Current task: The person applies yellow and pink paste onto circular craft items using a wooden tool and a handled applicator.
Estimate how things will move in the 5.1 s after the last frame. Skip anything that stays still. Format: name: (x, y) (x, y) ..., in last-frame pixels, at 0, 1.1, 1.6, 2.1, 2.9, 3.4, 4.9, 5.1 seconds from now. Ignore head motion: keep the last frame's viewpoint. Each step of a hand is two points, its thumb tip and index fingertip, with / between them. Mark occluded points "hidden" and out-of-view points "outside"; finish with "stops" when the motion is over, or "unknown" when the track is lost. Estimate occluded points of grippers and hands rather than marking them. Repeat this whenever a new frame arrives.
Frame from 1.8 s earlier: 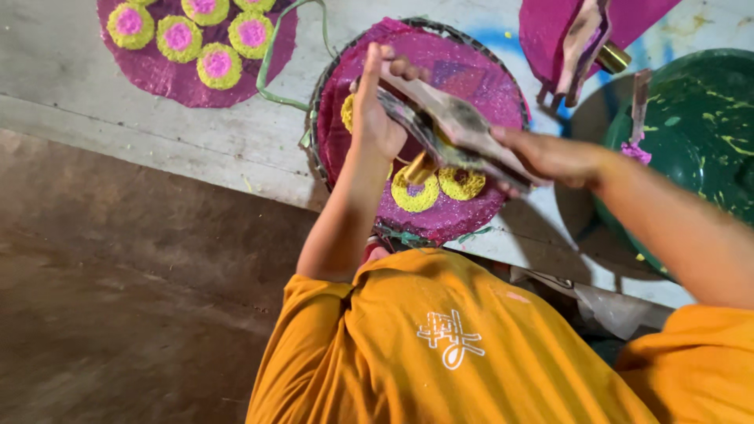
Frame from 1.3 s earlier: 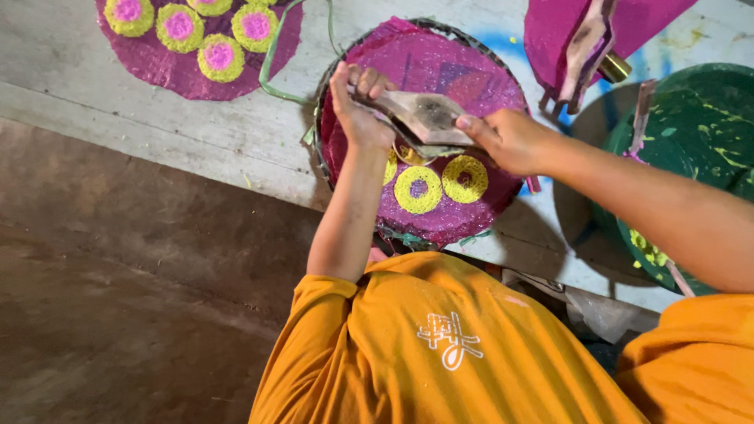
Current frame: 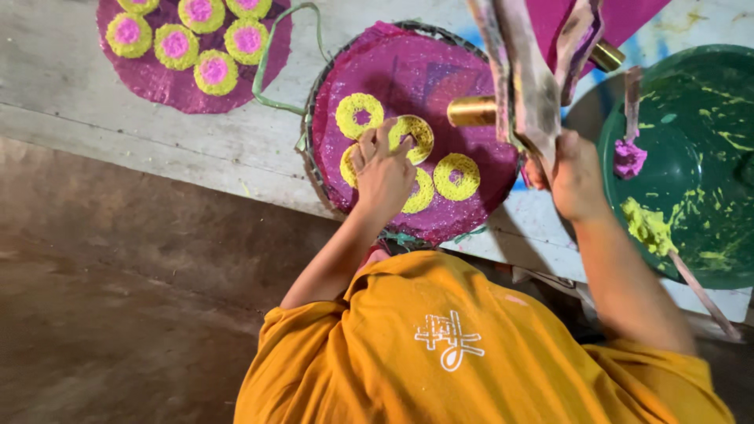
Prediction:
wooden press base with brass barrel for yellow paste: (504, 112) (619, 147) (645, 176) (605, 284) (623, 171) (515, 150) (580, 163) (549, 162)
wooden press plunger coated in yellow paste: (538, 106) (654, 150) (689, 174) (720, 324) outside (582, 107) (668, 115) (616, 116)
white plastic ring: (409, 139) (425, 134) (573, 104) stops
wooden spatula with yellow paste: (683, 269) (683, 269) (683, 269) (683, 269) (683, 269) (677, 229) (730, 182) (613, 176)
left hand: (405, 164)/(408, 143) (436, 157)/(399, 98) (607, 172)/(637, 152) (636, 281)/(669, 279) (622, 213)/(634, 229) (542, 183)/(545, 175) (609, 173)/(615, 101) (581, 175)/(584, 142)
right hand: (576, 137)/(532, 159) (675, 198)/(603, 200) (703, 227)/(688, 210) outside outside (712, 251)/(699, 245) (751, 192)/(728, 183) (624, 182)/(633, 171)

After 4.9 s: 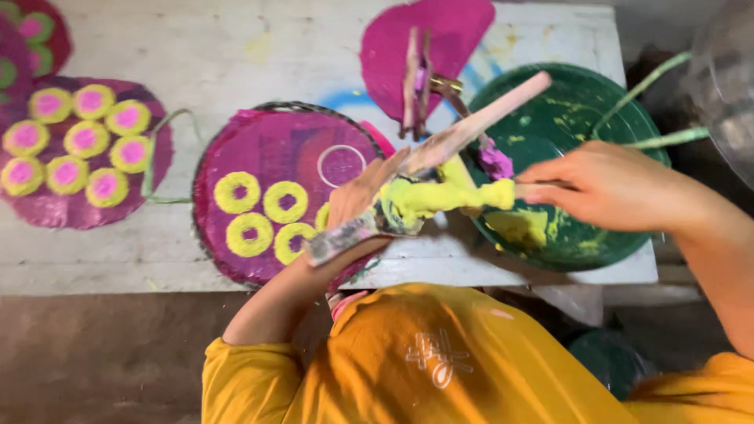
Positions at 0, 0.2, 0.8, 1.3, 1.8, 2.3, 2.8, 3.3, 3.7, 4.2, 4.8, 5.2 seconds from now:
wooden press base with brass barrel for yellow paste: (398, 206) (374, 212) (312, 225) (247, 186) (254, 179) (269, 197) (316, 238) (314, 217) (268, 208) (315, 171) (305, 148) (429, 216)
wooden press plunger coated in yellow paste: (445, 151) (409, 161) (327, 160) (216, 113) (224, 105) (273, 123) (347, 170) (344, 146) (266, 138) (289, 74) (338, 72) (575, 174)
wooden spatula with yellow paste: (518, 188) (415, 215) (353, 228) (332, 220) (330, 209) (373, 180) (366, 232) (349, 213) (374, 207) (411, 184) (580, 217) (598, 237)
left hand: (421, 209)/(406, 149) (403, 216)/(397, 187) (333, 215)/(300, 174) (251, 171)/(219, 154) (257, 176)/(205, 140) (282, 179)/(231, 135) (333, 243)/(320, 206) (339, 222)/(328, 184) (298, 189)/(275, 160) (333, 167)/(291, 117) (336, 173)/(338, 157) (452, 256)/(474, 229)
right hand: (523, 195)/(514, 190) (418, 217)/(420, 207) (369, 234)/(363, 222) (346, 226)/(334, 205) (344, 216)/(335, 197) (384, 182)/(365, 167) (383, 239)/(372, 225) (358, 223)/(357, 214) (407, 212)/(379, 195) (412, 188)/(403, 189) (576, 224)/(589, 204) (596, 173)/(562, 108)

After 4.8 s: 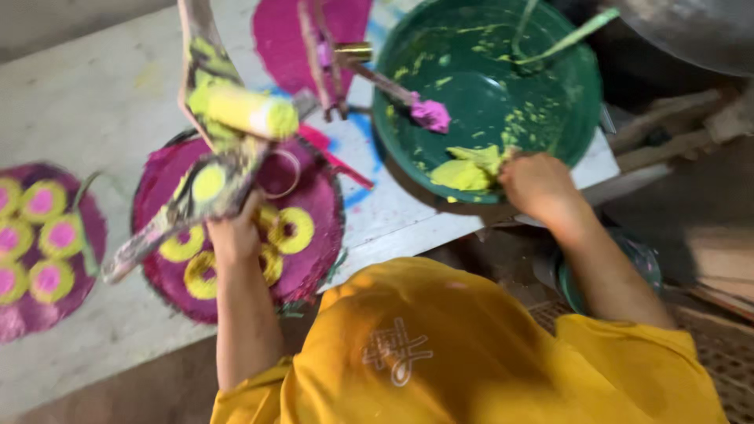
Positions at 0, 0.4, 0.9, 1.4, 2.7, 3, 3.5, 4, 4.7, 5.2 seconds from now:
wooden press base with brass barrel for yellow paste: (210, 185) (345, 217) (348, 281) (297, 182) (301, 192) (272, 204) (282, 186) (285, 209) (396, 130) (410, 129)
wooden press plunger coated in yellow paste: (214, 97) (444, 142) (352, 301) (350, 165) (302, 151) (273, 171) (284, 157) (289, 178) (441, 111) (456, 110)
white plastic ring: (276, 173) (276, 173) (276, 173) (288, 203) (265, 218) (265, 218) (265, 218) (265, 218) (294, 203) (246, 182)
round woven tray with magenta liner: (239, 224) (239, 224) (239, 224) (239, 224) (239, 224) (239, 224) (239, 224) (239, 224) (239, 224) (280, 230)
wooden spatula with yellow paste: (504, 165) (519, 179) stops
left hand: (255, 198)/(249, 182) (377, 251)/(395, 215) (374, 283)/(371, 253) (285, 229)/(283, 193) (190, 193)/(185, 168) (163, 195)/(170, 194) (175, 168)/(189, 169) (185, 182)/(189, 187) (322, 208)/(257, 185) (189, 220)/(185, 209)
right hand: (504, 172)/(511, 149) (453, 138)/(416, 75) (352, 304)/(327, 301) (388, 232)/(358, 198) (346, 135)/(374, 172) (305, 161)/(347, 186) (311, 154)/(349, 168) (324, 169)/(362, 192) (476, 132)/(423, 157) (493, 144)/(431, 166)

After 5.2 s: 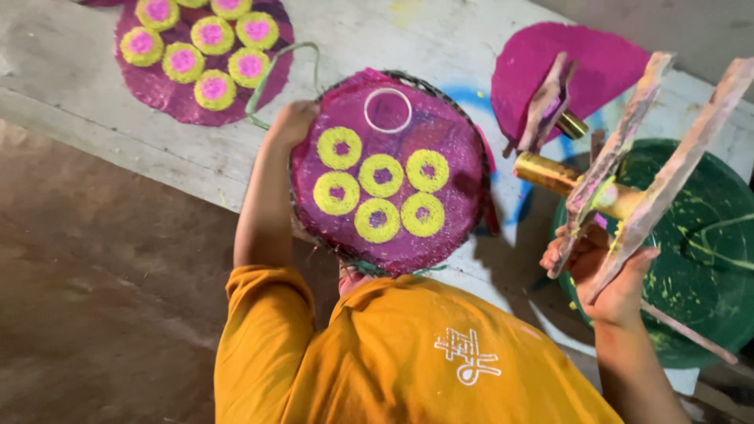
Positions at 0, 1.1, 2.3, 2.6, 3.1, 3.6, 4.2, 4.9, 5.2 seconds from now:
wooden press base with brass barrel for yellow paste: (589, 191) (482, 167) (358, 159) (340, 156) (410, 136) (505, 146) (476, 182) (502, 334) (485, 169)
wooden press plunger coated in yellow paste: (648, 210) (534, 177) (373, 135) (351, 135) (433, 113) (539, 152) (520, 199) (558, 397) (639, 354)
white plastic ring: (388, 111) (360, 174) (347, 171) (347, 171) (347, 171) (355, 160) (384, 125) stops
round woven tray with magenta liner: (390, 172) (406, 170) stops
left hand: (325, 103)/(323, 90) (352, 204)/(353, 195) (265, 95)/(285, 111) (235, 85)/(260, 104) (323, 111)/(334, 86) (359, 194)/(344, 120) (438, 208)/(444, 148) (501, 323)/(529, 316) (492, 232)/(509, 221)
right hand: (664, 263)/(570, 231) (552, 221)/(480, 204) (392, 147)/(417, 163) (373, 150)/(388, 160) (456, 128)/(475, 158) (565, 183)/(501, 195) (521, 255)/(516, 227) (604, 419)/(590, 373) (671, 376)/(693, 346)

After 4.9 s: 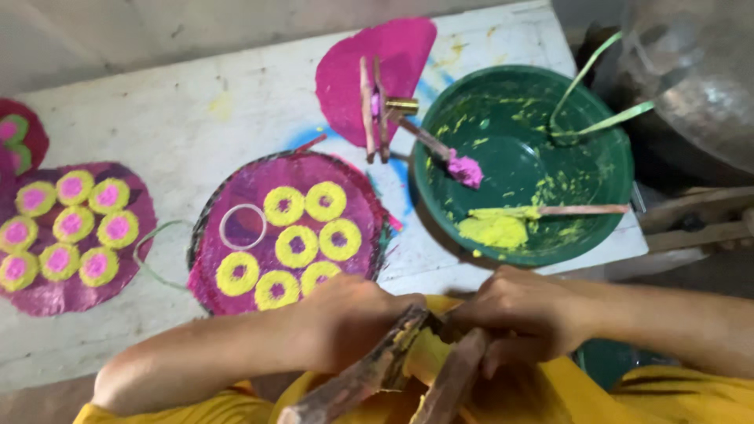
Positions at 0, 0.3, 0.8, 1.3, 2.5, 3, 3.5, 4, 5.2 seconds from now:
wooden press base with brass barrel for yellow paste: (395, 347) (316, 221) (420, 225) (376, 212) (382, 219) (370, 241) (263, 258) (263, 245) (334, 310)
wooden press plunger coated in yellow paste: (454, 375) (499, 293) (484, 193) (403, 154) (379, 155) (397, 178) (258, 201) (207, 183) (401, 248)
wooden spatula with yellow paste: (544, 211) (544, 211) (544, 211) (520, 223) (556, 260) (502, 226) (382, 250) (346, 240) (528, 222)
left hand: (386, 340)/(411, 316) (352, 265)/(369, 245) (432, 258)/(437, 256) (403, 230)/(404, 219) (417, 218)/(406, 204) (393, 241)/(363, 191) (292, 253)/(266, 223) (270, 250)/(230, 221) (365, 327)/(359, 298)
right hand: (494, 370)/(471, 336) (529, 296)/(530, 261) (549, 211)/(535, 208) (535, 225)/(528, 210) (581, 265)/(566, 255) (524, 236)/(510, 214) (412, 271)/(390, 256) (355, 254)/(345, 244) (407, 258)/(413, 187)

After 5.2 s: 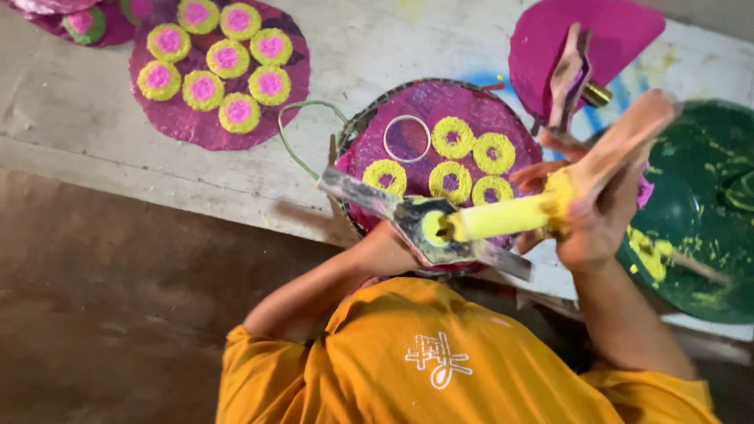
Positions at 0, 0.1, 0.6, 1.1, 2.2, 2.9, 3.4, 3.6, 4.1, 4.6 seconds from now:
wooden press base with brass barrel for yellow paste: (431, 228) (426, 231) (430, 241) (397, 170) (384, 130) (397, 136) (419, 114) (447, 150) (478, 245) (459, 244)
wooden press plunger coated in yellow paste: (571, 200) (551, 228) (467, 232) (439, 163) (405, 120) (418, 126) (444, 130) (471, 171) (497, 276) (476, 279)
white plastic ring: (406, 139) (406, 139) (406, 139) (406, 139) (406, 139) (406, 139) (358, 122) (353, 127) (393, 109) (352, 147)
round woven tray with magenta liner: (436, 174) (436, 174) (436, 174) (436, 174) (436, 174) (436, 174) (436, 174) (436, 174) (436, 174) (360, 170)
left hand: (458, 259)/(461, 228) (440, 254)/(444, 232) (447, 266)/(465, 242) (327, 39)/(373, 50) (349, 21)/(361, 43) (366, 47)/(379, 53) (359, 170)/(387, 119) (361, 174)/(392, 119) (394, 118)/(410, 78) (325, 162)/(337, 139)
right hand: (578, 212)/(630, 140) (527, 246)/(556, 196) (473, 270)/(454, 229) (469, 190)/(437, 222) (415, 141)/(423, 175) (426, 143)/(432, 182) (438, 158)/(428, 183) (454, 206)/(430, 201) (465, 314)/(468, 268) (443, 314)/(433, 270)

